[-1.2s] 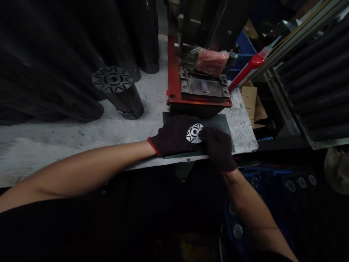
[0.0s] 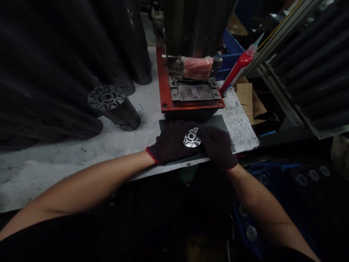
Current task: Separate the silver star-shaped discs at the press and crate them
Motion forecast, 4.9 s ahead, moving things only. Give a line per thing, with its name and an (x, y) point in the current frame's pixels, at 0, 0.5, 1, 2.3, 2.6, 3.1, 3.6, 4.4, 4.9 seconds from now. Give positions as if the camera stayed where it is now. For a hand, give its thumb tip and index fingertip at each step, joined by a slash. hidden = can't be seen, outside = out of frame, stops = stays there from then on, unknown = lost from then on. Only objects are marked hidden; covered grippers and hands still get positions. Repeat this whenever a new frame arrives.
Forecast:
left hand: (200, 145)/(199, 132) (197, 148)/(198, 126) (197, 146)/(198, 130) (195, 147)/(197, 124) (195, 147)/(196, 125) (195, 146)/(198, 127) (196, 148)/(199, 125) (196, 146)/(198, 127) (198, 146)/(198, 128)
right hand: (199, 131)/(197, 139) (198, 104)/(196, 108) (200, 127)/(197, 137) (207, 132)/(201, 133) (218, 135)/(214, 129) (208, 127)/(201, 133) (201, 119)/(195, 107) (211, 130)/(203, 134) (201, 130)/(195, 138)

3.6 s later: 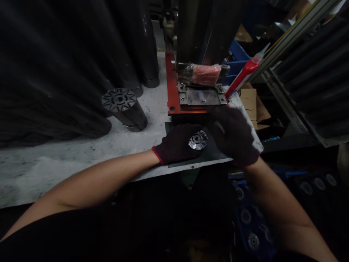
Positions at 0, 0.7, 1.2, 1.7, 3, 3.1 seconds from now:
right hand: (207, 123)/(201, 111) (215, 134)/(207, 137) (206, 133)/(200, 140) (198, 118)/(197, 101) (215, 115)/(212, 109) (212, 114)/(210, 105)

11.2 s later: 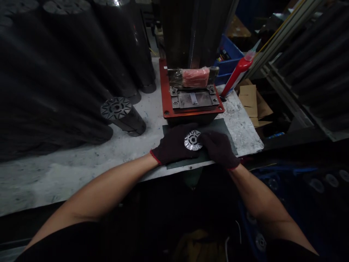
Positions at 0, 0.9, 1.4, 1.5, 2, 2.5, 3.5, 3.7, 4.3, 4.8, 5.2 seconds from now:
right hand: (201, 134)/(197, 140) (205, 117)/(200, 128) (199, 136)/(195, 137) (197, 125)/(193, 114) (202, 131)/(199, 139) (199, 143)/(193, 141) (205, 129)/(198, 133) (199, 135)/(195, 136) (200, 106)/(199, 103) (209, 132)/(203, 135) (204, 131)/(198, 136)

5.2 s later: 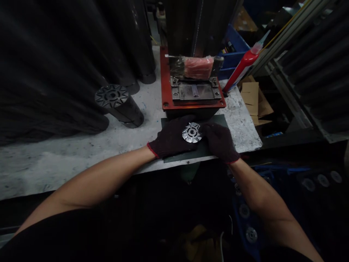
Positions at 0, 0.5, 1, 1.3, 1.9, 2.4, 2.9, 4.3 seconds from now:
right hand: (204, 126)/(198, 131) (201, 136)/(192, 135) (204, 132)/(197, 133) (202, 139)/(194, 136) (197, 103)/(194, 103) (201, 129)/(197, 132) (202, 110)/(197, 115) unknown

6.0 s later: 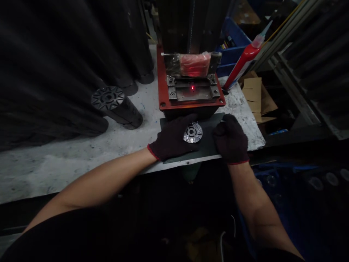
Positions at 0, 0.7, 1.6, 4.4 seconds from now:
left hand: (197, 147)/(197, 116) (197, 146)/(196, 116) (200, 154)/(190, 111) (194, 133)/(194, 128)

